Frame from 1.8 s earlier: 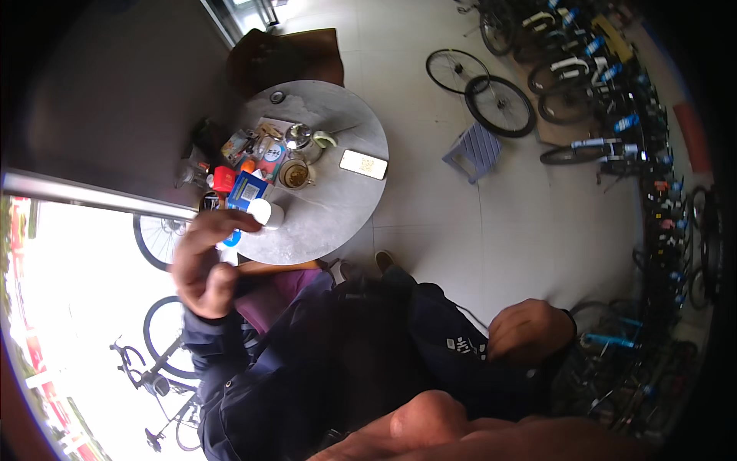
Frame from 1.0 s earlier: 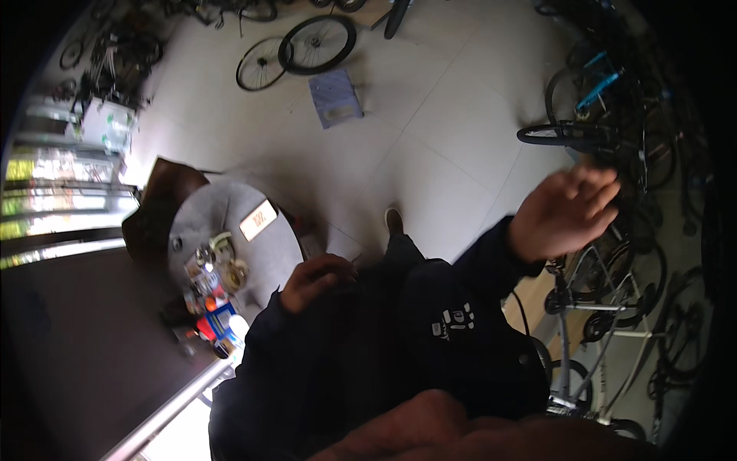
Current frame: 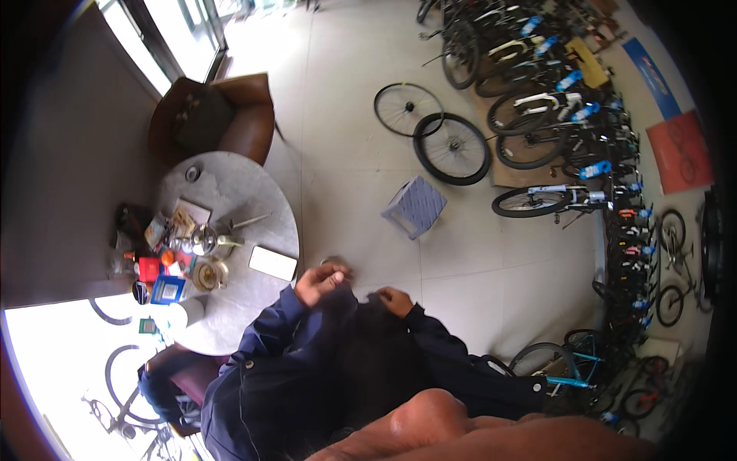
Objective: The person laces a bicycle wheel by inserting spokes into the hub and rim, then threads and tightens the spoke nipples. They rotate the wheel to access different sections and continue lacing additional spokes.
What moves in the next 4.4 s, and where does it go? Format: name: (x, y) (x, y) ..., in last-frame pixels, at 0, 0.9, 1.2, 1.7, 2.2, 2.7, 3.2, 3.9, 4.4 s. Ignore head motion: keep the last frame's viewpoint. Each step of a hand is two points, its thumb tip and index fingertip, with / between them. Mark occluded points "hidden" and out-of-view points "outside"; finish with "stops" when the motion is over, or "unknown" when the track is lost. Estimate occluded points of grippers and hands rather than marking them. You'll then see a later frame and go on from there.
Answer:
black tireless bicycle wheel with colored spokes: (409, 109) (409, 109) (409, 109) (409, 109) (409, 109) (409, 109) (409, 109) (404, 114) (398, 99)
left hand: (339, 276)/(349, 273) (354, 231)/(351, 232) (358, 209)/(355, 212) (354, 155)/(352, 160) (372, 152)/(372, 155) (381, 140)/(377, 138) (384, 148)/(379, 143) (379, 157)/(372, 155) (380, 148)/(372, 146)
right hand: (376, 298)/(375, 293) (484, 255)/(478, 261) (471, 219)/(465, 225) (424, 151)/(422, 155) (414, 146)/(413, 149) (390, 124)/(391, 128) (417, 106)/(414, 107) (431, 130)/(429, 134) (414, 98)/(413, 96)

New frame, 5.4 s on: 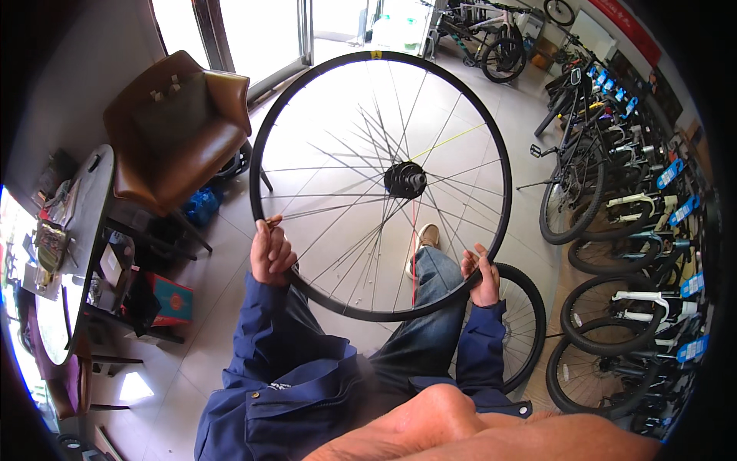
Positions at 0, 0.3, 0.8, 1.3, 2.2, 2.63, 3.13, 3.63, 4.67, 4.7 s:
black tireless bicycle wheel with colored spokes: (397, 181) (389, 199) (385, 206) (384, 244) (389, 253) stops
left hand: (254, 224)/(280, 215) (248, 246)/(271, 237) (245, 252)/(268, 243) (259, 252)/(257, 256) (268, 261)/(266, 264) stops
right hand: (484, 258)/(476, 245) (497, 242)/(486, 239) (489, 201)/(499, 188) (487, 254)/(491, 244) (378, 213)/(380, 218) (403, 206)/(402, 209) (380, 211)/(392, 207) (373, 211)/(383, 204) (403, 203)/(410, 202) (398, 206)/(403, 203)

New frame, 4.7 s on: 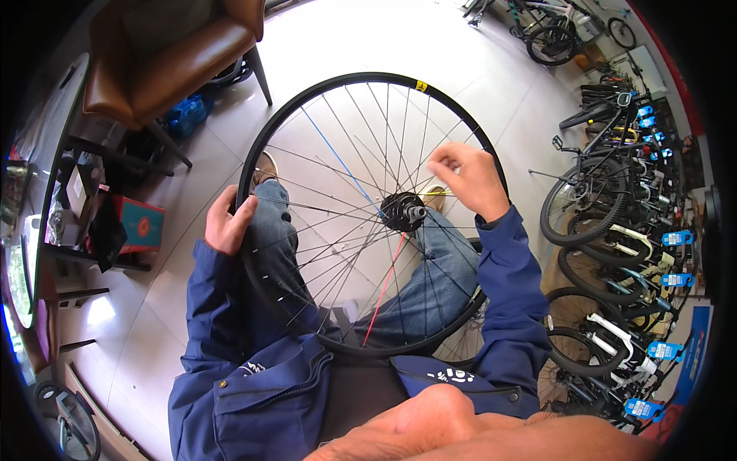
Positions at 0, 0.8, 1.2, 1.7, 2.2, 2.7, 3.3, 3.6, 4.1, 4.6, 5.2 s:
black tireless bicycle wheel with colored spokes: (395, 212) (393, 212) (379, 215) (379, 212) (420, 213) (439, 215) (414, 205) (410, 206) (417, 214) stops
left hand: (254, 198)/(253, 197) (253, 199)/(252, 198) (253, 198)/(251, 198) (246, 198)/(247, 196) (245, 181)/(248, 169) (238, 163)/(250, 145) (239, 144)/(247, 144) (243, 151)/(251, 151) (236, 185)/(246, 170) stops
right hand: (429, 166)/(434, 163) (411, 152)/(424, 150) (368, 214)/(370, 206) (390, 226)/(382, 209) (399, 263)/(391, 246) (437, 262)/(447, 252) (417, 261)/(423, 246) (426, 257)/(429, 234) (426, 246)/(418, 221) (418, 247)/(407, 232) (420, 240)/(413, 220)

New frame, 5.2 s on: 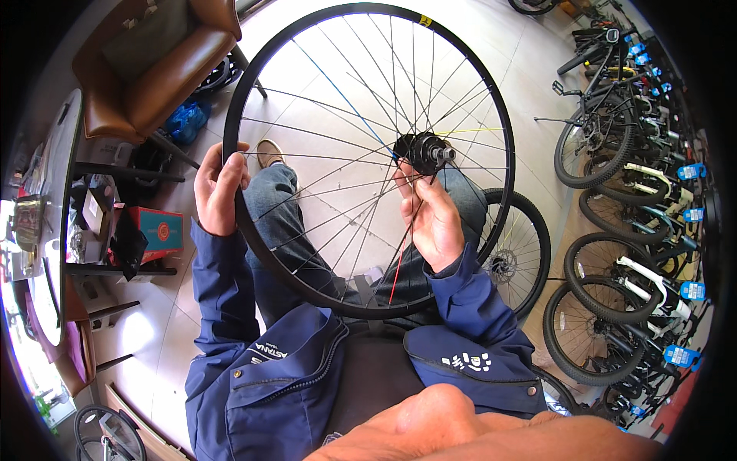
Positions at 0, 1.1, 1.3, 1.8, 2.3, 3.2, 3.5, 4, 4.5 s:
black tireless bicycle wheel with colored spokes: (409, 154) (407, 156) (407, 157) (400, 159) (394, 157) (381, 167) stops
left hand: (233, 157)/(243, 146) (239, 155)/(247, 146) (240, 154)/(249, 140) (235, 160)/(247, 146) (234, 162)/(248, 148) (260, 216)/(261, 201) (280, 217)/(282, 209) (278, 222)/(281, 219) (279, 228)/(290, 219)
right hand: (421, 181)/(411, 164) (421, 173)/(401, 166) (421, 171)/(397, 167) (406, 171)/(389, 173) (394, 180)/(386, 172) (377, 188)/(367, 182) stops

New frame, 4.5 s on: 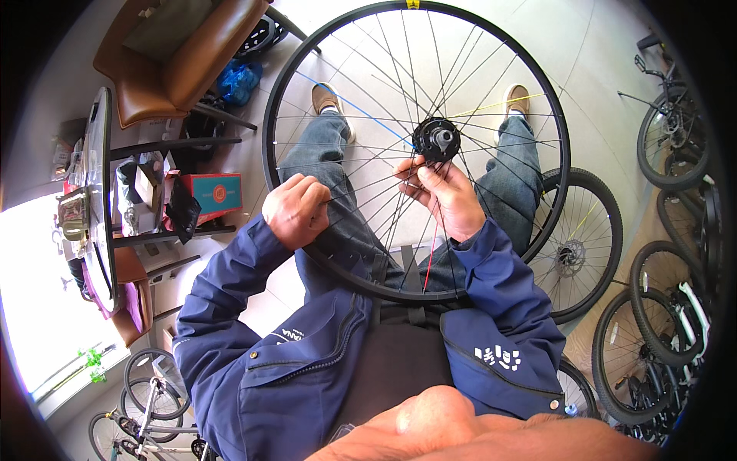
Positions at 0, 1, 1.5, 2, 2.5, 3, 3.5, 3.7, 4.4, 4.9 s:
black tireless bicycle wheel with colored spokes: (433, 142) (428, 141) (426, 129) (418, 127) (417, 127) (417, 129) (415, 130) (413, 132) (415, 128) (398, 101)
left hand: (317, 205)/(327, 197) (360, 212)/(362, 201) (347, 183)/(347, 177) (338, 190)/(337, 185) (337, 194)/(335, 190) (331, 197)/(332, 191) (333, 195)/(333, 189) (333, 194)/(333, 187) (277, 194)/(254, 181) (213, 153)/(229, 148)
right hand: (423, 168)/(415, 164) (418, 174)/(413, 171) (434, 189)/(431, 174) (482, 233)/(489, 220) (466, 212)/(470, 209) (458, 230)/(459, 219) (477, 208)/(478, 195) (585, 138)/(615, 132) (562, 145)/(549, 155) (561, 170)/(547, 174)

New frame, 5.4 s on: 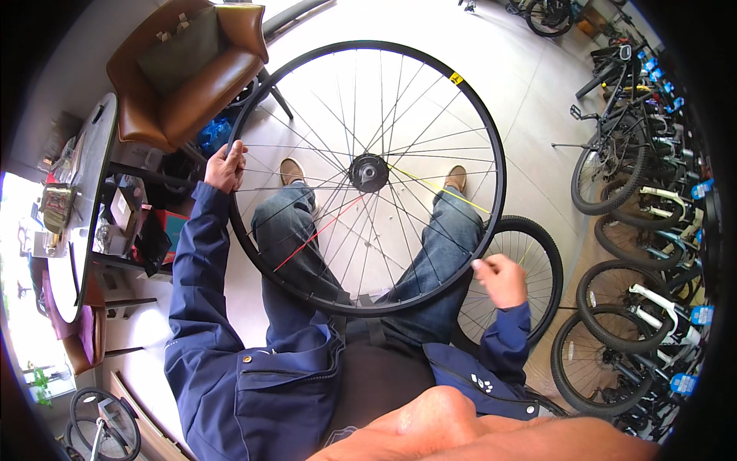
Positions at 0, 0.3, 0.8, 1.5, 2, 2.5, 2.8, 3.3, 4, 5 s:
black tireless bicycle wheel with colored spokes: (368, 173) (374, 181) (374, 181) (370, 182) (370, 185) (370, 188) (374, 196) (378, 192) (379, 190) (361, 168)
left hand: (232, 144)/(241, 153) (246, 147)/(254, 157) (246, 147)/(255, 154) (243, 152)/(248, 155) (244, 156)/(249, 158) (246, 155)/(251, 157) (248, 153)/(254, 155) (253, 153)/(258, 157) (253, 150)/(258, 154) (220, 197)/(234, 192)
right hand: (475, 261)/(481, 267) (456, 228)/(458, 222) (401, 216)/(401, 217) (420, 210)/(424, 197) (437, 203)/(442, 197) (430, 225)/(431, 217) (436, 211)/(438, 199) (357, 272)/(360, 257) (456, 184)/(462, 175) (508, 230)/(491, 222)

